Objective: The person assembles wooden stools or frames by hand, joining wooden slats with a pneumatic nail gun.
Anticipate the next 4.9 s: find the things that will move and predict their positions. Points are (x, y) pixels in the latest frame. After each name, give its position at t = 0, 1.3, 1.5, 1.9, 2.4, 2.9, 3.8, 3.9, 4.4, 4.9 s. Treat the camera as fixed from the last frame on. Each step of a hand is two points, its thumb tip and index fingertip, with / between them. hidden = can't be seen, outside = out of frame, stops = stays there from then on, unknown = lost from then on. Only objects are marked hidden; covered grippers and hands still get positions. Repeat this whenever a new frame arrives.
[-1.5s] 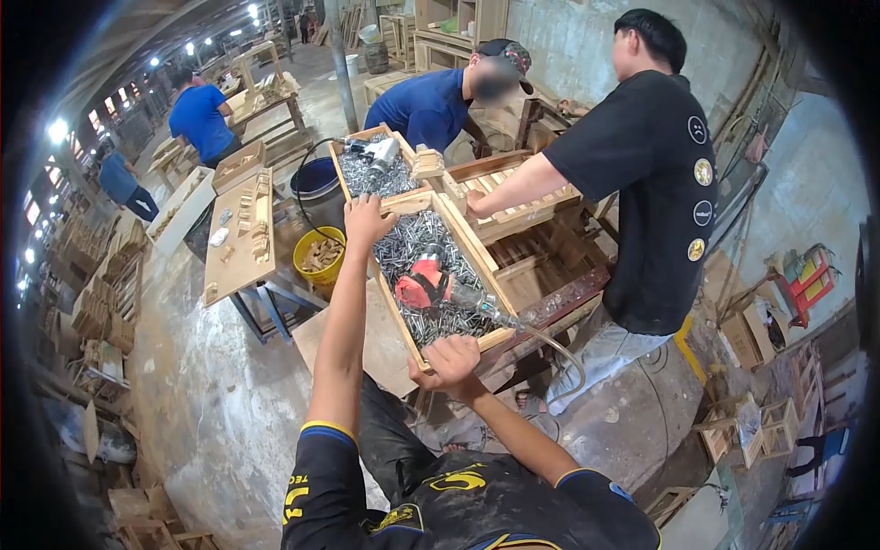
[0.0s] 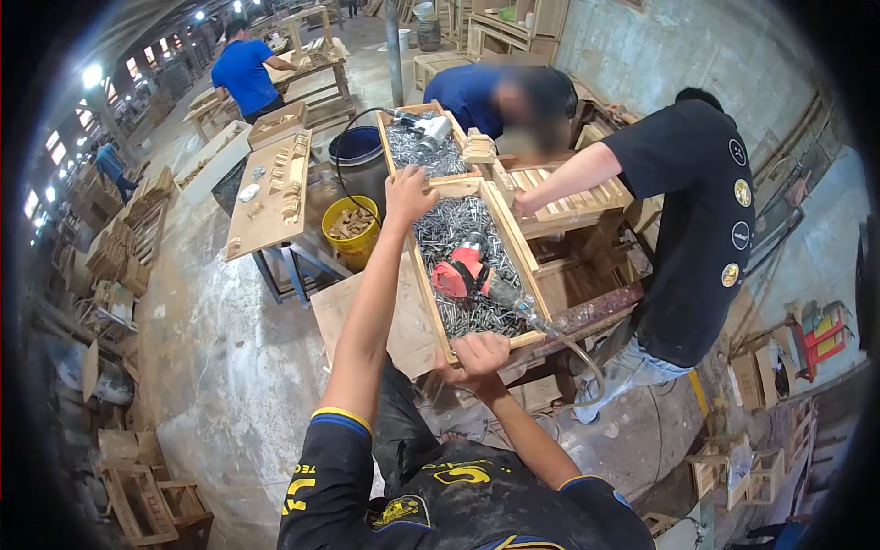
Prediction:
left hand: (433, 190)/(423, 168) (428, 186)/(425, 166) (430, 187)/(426, 168) (430, 189)/(424, 170) (437, 183)/(423, 174) (435, 183)/(421, 182) stops

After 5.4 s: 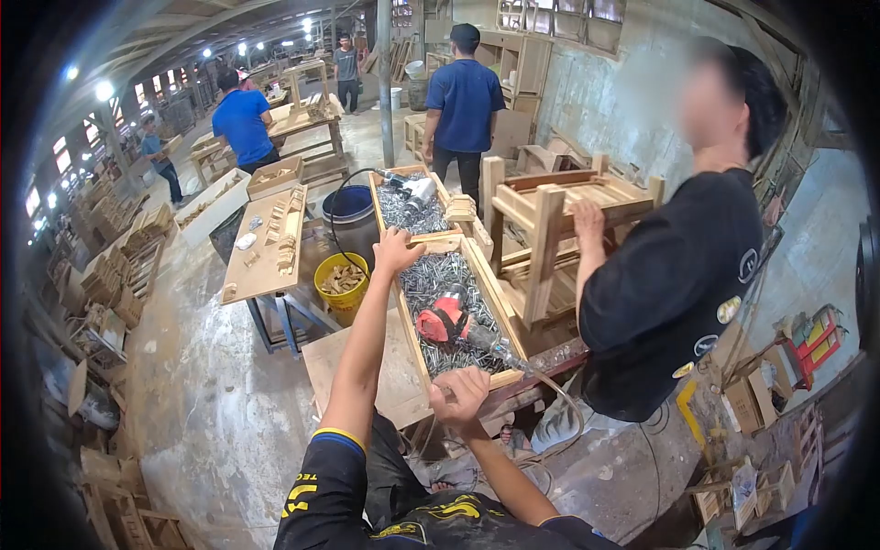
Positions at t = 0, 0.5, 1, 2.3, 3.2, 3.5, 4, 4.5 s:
slatted wooden stool: (564, 236) (564, 236) (537, 241) outside hidden hidden hidden hidden
left hand: (422, 247)/(409, 239) (343, 436)/(349, 439) (302, 475)/(323, 469) unknown

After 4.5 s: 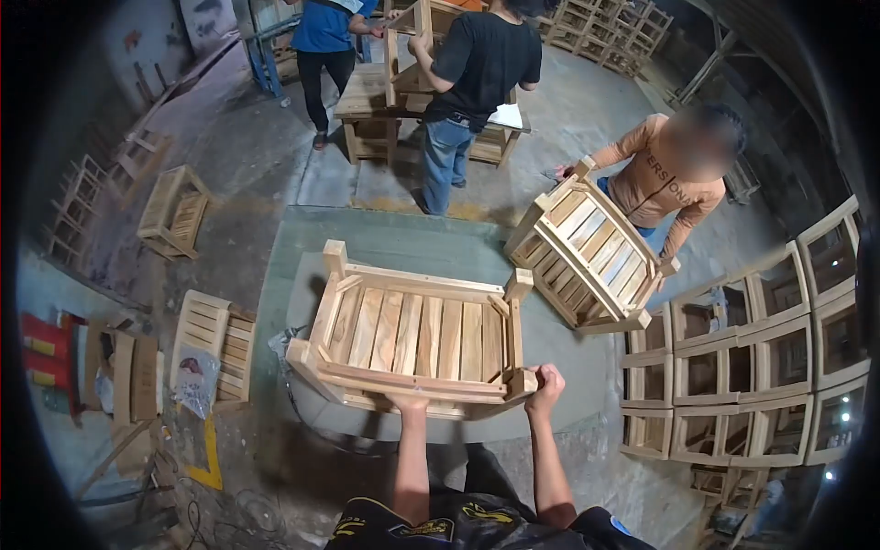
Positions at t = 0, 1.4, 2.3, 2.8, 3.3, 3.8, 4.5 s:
slatted wooden stool: (415, 337) (414, 360) (410, 350) stops
left hand: (382, 378)/(396, 362) (334, 406)/(333, 402) (351, 470)/(353, 471) (263, 500)/(267, 504) (196, 460)/(202, 460) (184, 420)/(185, 420) (199, 405)/(196, 397)
right hand: (548, 367)/(538, 376) (501, 371)/(499, 373) (544, 374)/(536, 372) (363, 473)/(371, 474) (279, 459)/(286, 460) (277, 412)/(285, 411) (270, 360)/(284, 349)

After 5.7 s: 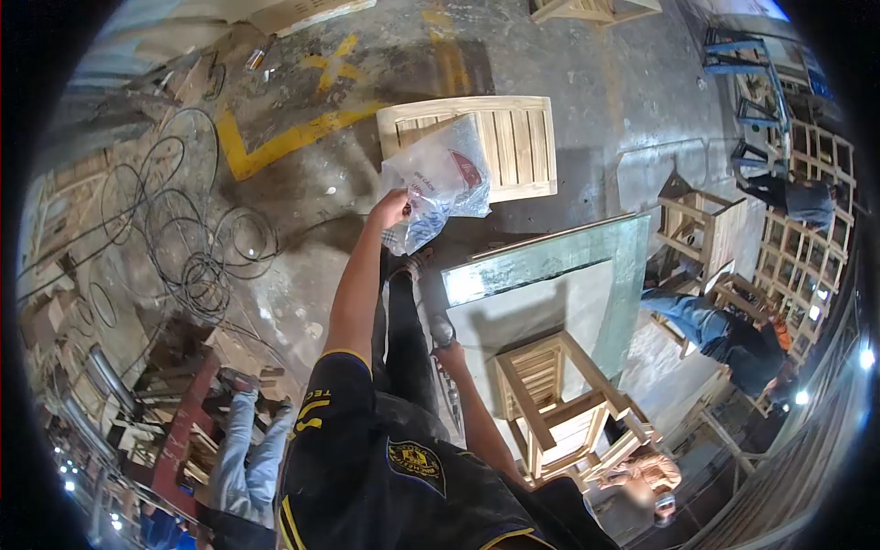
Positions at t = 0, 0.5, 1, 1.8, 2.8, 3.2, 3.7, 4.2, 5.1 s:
silver pneumatic gun: (441, 331) (453, 325) (458, 329) (482, 310) (535, 436) (523, 470) (513, 485) (500, 492) (500, 500)
left hand: (415, 190)/(419, 196) (413, 185)/(418, 193) (406, 193)/(406, 201) (438, 294)/(450, 290) (516, 430)/(524, 436) (505, 462)/(516, 465) (496, 471)/(506, 472) (488, 474)/(495, 477) (480, 472)/(492, 471)
right hand: (434, 351)/(440, 341) (438, 346)/(441, 339) (444, 348)/(448, 345) (452, 330)/(461, 316) (514, 460)/(524, 448) (507, 488)/(515, 483) (492, 502)/(503, 496) (476, 509)/(485, 504) (477, 514)/(492, 507)

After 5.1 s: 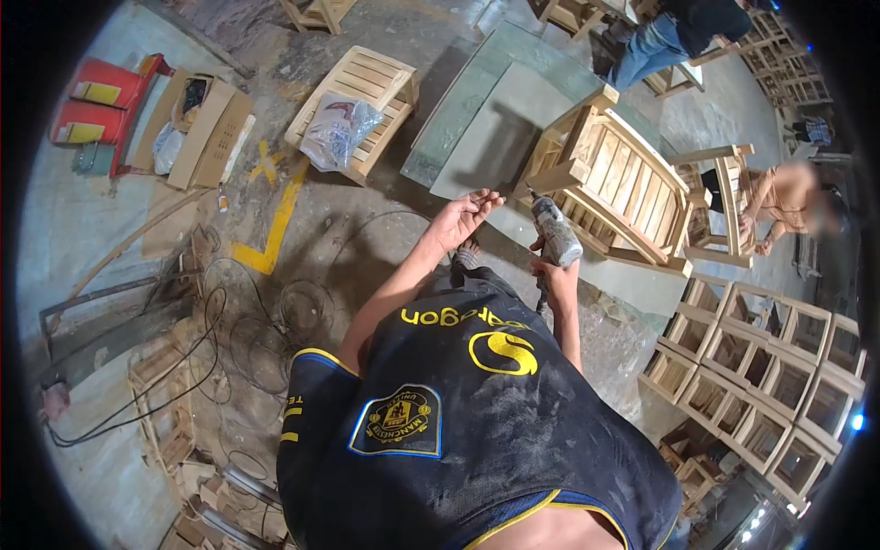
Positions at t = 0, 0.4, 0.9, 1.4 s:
silver pneumatic gun: (555, 234) (525, 197) (419, 181) (421, 222)
left hand: (476, 206)/(486, 194) (421, 188)/(430, 192) (309, 170)/(315, 172) (335, 156)/(335, 157)
right hand: (537, 264)/(542, 239) (514, 229)/(513, 211) (412, 200)/(415, 196) (411, 234)/(417, 235)

